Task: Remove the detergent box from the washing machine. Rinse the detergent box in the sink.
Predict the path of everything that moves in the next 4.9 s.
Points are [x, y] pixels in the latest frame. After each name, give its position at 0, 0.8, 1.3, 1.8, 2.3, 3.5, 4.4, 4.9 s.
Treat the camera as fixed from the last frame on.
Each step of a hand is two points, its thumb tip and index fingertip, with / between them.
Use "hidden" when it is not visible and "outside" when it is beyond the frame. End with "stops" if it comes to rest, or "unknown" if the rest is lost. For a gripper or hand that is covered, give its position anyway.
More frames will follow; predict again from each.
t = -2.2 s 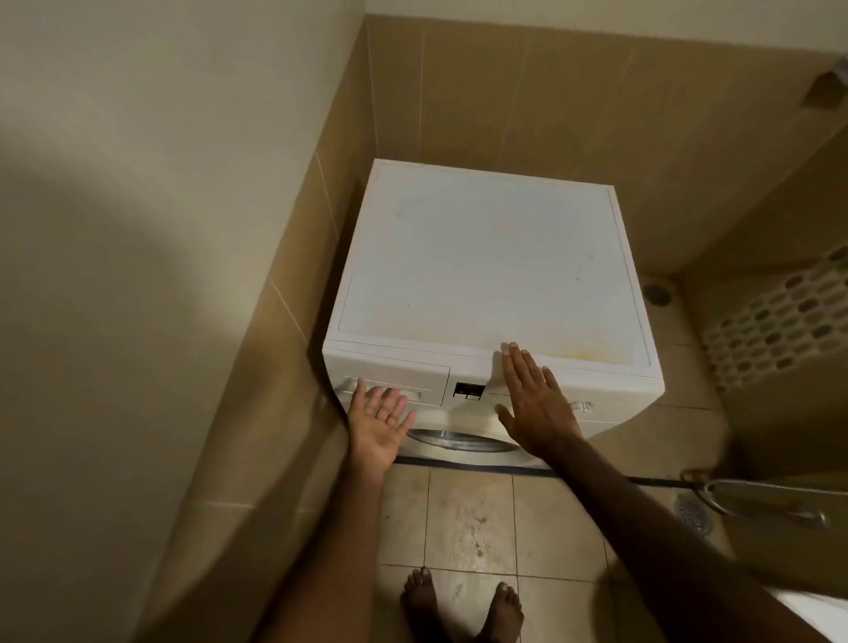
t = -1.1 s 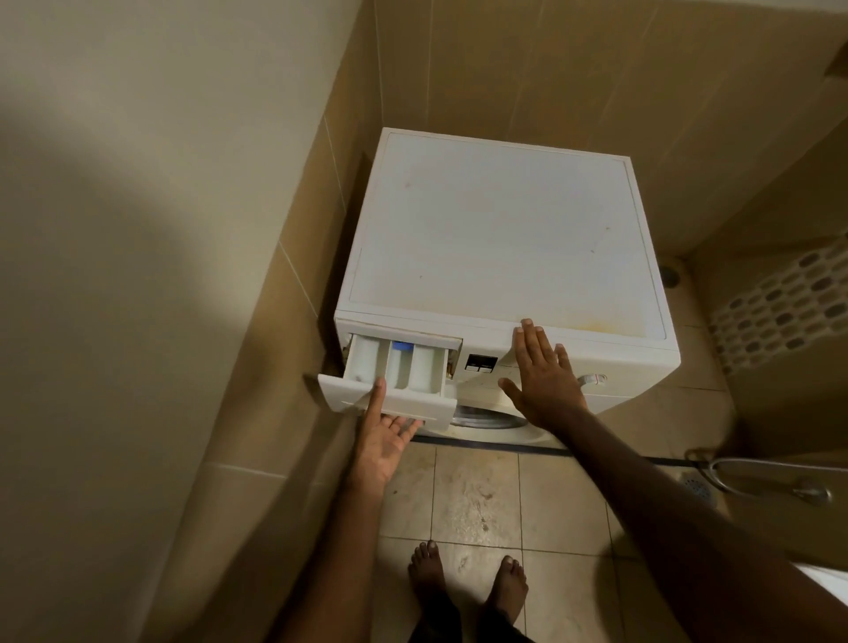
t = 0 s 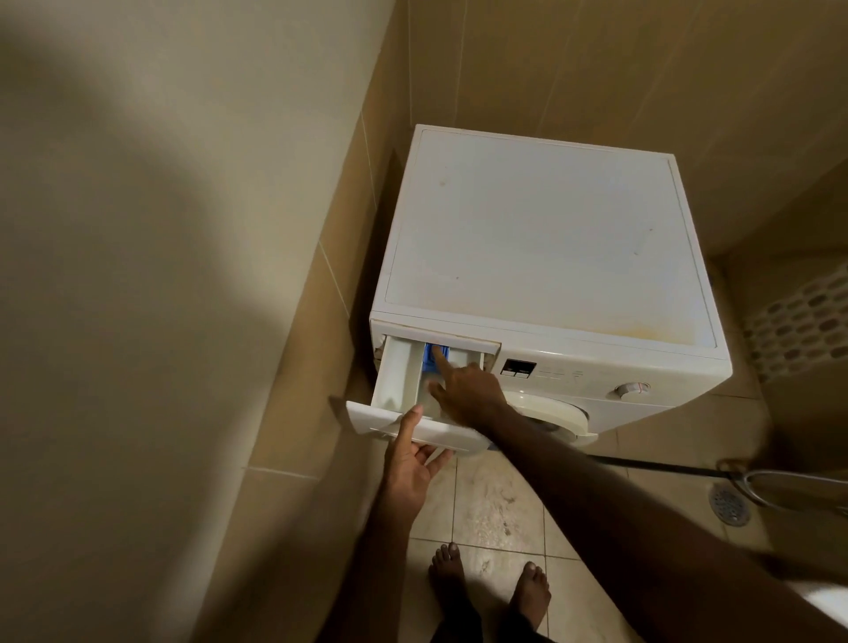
white detergent drawer with blue insert: [424, 390] [425, 415] [518, 485] outside outside hidden hidden hidden
left hand: [426, 413]/[424, 419] [426, 452]/[419, 453] [514, 537]/[505, 526] outside outside unknown
right hand: [428, 380]/[438, 342] [430, 416]/[441, 372] [625, 495]/[620, 476] outside outside unknown

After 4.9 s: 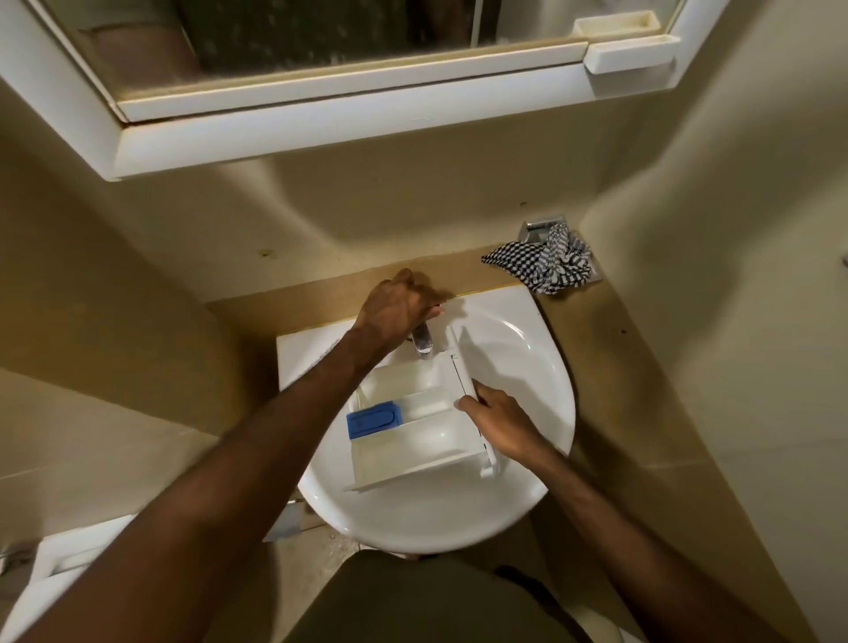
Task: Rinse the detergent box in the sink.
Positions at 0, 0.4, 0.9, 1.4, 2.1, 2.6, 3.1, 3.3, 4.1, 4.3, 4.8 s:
white detergent drawer with blue insert: [415, 419] [418, 419] [422, 417] [417, 416] [417, 414] [417, 413] [414, 421] [411, 424] [428, 427] [429, 425] [436, 422]
left hand: [437, 305]/[441, 290] [406, 320]/[406, 310] [418, 394]/[447, 368] [417, 394]/[434, 379] [424, 390]/[441, 370] [428, 392]/[441, 375] [429, 383]/[425, 383] [415, 385]/[403, 359] [441, 371]/[422, 373] [433, 393]/[421, 372] [442, 371]/[418, 372]
right hand: [460, 401]/[458, 403] [461, 402]/[456, 391] [467, 408]/[461, 381] [463, 419]/[454, 391] [462, 415]/[454, 388] [464, 411]/[459, 385] [468, 414]/[461, 419] [465, 416]/[471, 424] [474, 407]/[471, 409] [479, 405]/[473, 403] [486, 406]/[480, 401]

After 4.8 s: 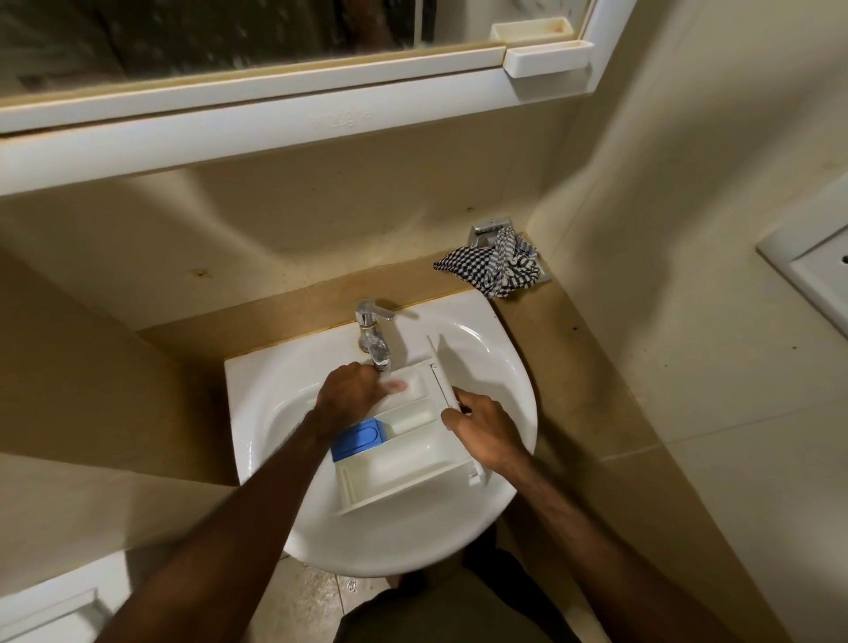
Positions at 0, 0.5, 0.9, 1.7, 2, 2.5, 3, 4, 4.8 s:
white detergent drawer with blue insert: [399, 435] [413, 424] [410, 418] [415, 418] [438, 417] [456, 417] [436, 402] [425, 406] [396, 394]
left hand: [403, 382]/[378, 385] [384, 388]/[362, 381] [371, 399]/[371, 379] [366, 383]/[368, 376] [375, 379]/[366, 375] [385, 379]/[385, 392] [371, 368]/[372, 372] [376, 387]/[386, 396] [388, 408]/[389, 397]
right hand: [447, 413]/[442, 409] [456, 408]/[459, 379] [458, 413]/[453, 383] [471, 412]/[464, 415] [488, 400]/[484, 406] [505, 389]/[508, 397] [488, 393]/[480, 392] [473, 404]/[466, 392] [439, 397]/[434, 399]

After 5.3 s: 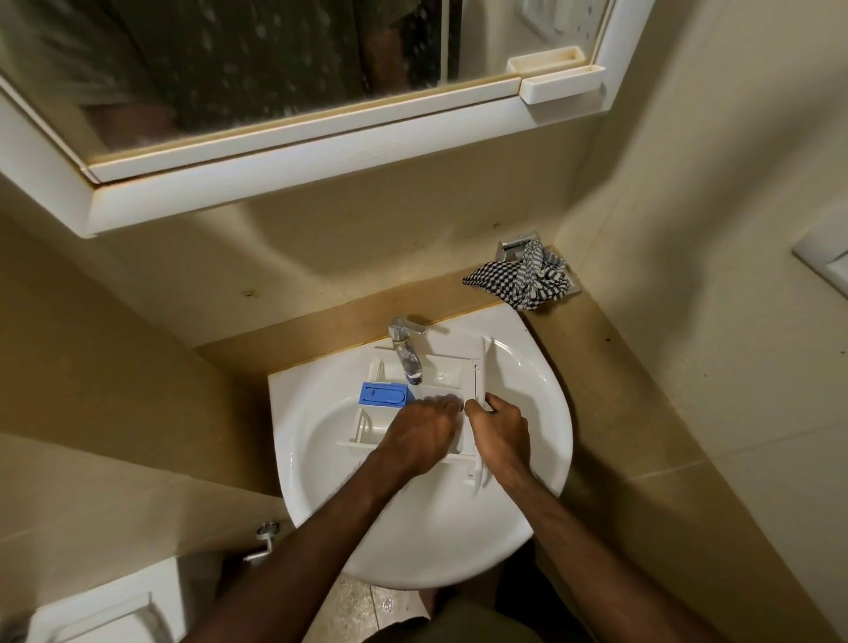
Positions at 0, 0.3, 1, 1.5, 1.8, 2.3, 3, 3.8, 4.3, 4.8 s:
white detergent drawer with blue insert: [424, 404] [423, 404] [448, 437] [443, 443] [423, 453] [423, 448] stops
left hand: [454, 418]/[458, 397] [444, 410]/[447, 400] [392, 441]/[361, 421] [379, 434]/[382, 418] [364, 424]/[375, 410] [364, 420]/[380, 410] [372, 423]/[360, 403] [388, 447]/[397, 412] [387, 454]/[394, 415] [383, 450]/[393, 418]
right hand: [466, 402]/[465, 404] [466, 407]/[462, 411] [484, 461]/[512, 445] [471, 473]/[518, 447] [425, 454]/[425, 420] [417, 464]/[421, 422] [408, 469]/[415, 435] [411, 478]/[413, 451] [402, 478]/[424, 465] [409, 489]/[434, 487]

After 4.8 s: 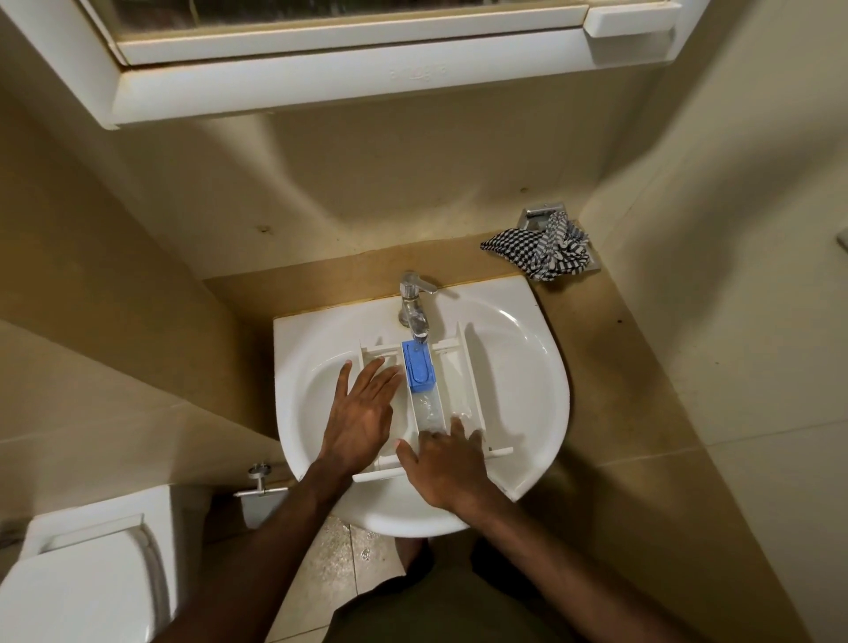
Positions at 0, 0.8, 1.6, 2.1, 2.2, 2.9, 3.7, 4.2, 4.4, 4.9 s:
white detergent drawer with blue insert: [424, 406] [423, 406] [425, 402] [424, 407] [429, 408] [467, 415] [447, 397] stops
left hand: [382, 404]/[395, 374] [373, 389]/[365, 363] [378, 388]/[365, 362] [377, 399]/[369, 367] [377, 401]/[377, 370] [429, 364]/[431, 366] [415, 348]/[402, 348] [410, 352]/[397, 343] [405, 373]/[395, 335] [445, 363]/[445, 347]
right hand: [404, 442]/[428, 445] [392, 428]/[413, 396] [382, 442]/[382, 420] [487, 421]/[494, 407] [507, 423]/[518, 409] [504, 383]/[499, 390] [491, 382]/[483, 386] [488, 381]/[480, 380] stops

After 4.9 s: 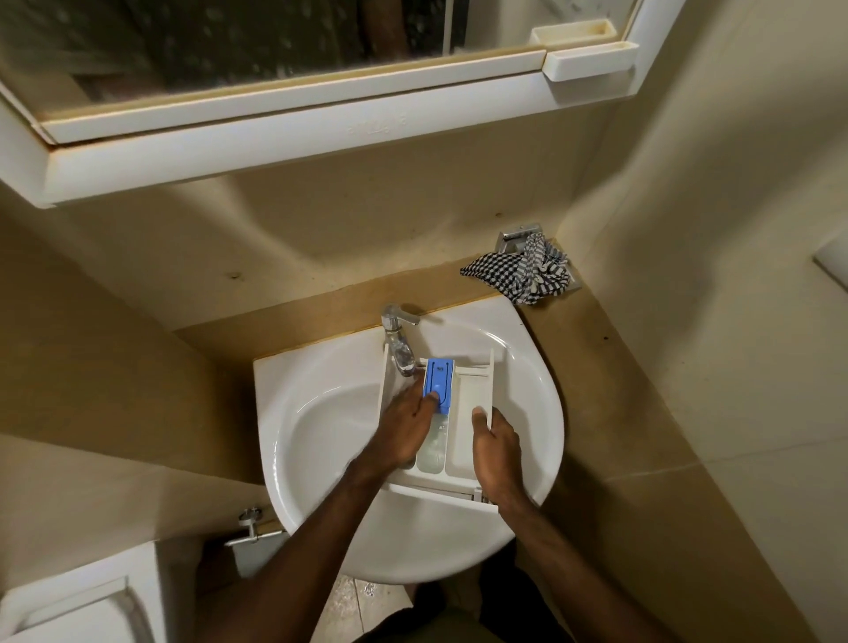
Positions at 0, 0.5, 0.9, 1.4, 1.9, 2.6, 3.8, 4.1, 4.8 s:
white detergent drawer with blue insert: [436, 427] [433, 428] [435, 424] [445, 426] [447, 417] [455, 412] [457, 422] [464, 422] [464, 417]
left hand: [434, 394]/[433, 377] [429, 426]/[426, 399] [428, 424]/[436, 382] [441, 422]/[439, 379] [427, 433]/[428, 406] [406, 443]/[404, 420] [394, 363]/[397, 396] [407, 393]/[407, 391] [408, 385]/[407, 416]
right hand: [479, 409]/[471, 405] [478, 414]/[468, 411] [481, 407]/[472, 408] [488, 413]/[481, 413] [490, 405]/[483, 408] [478, 426]/[498, 413] [468, 386]/[513, 363] [470, 384]/[521, 368] [486, 387]/[535, 387]

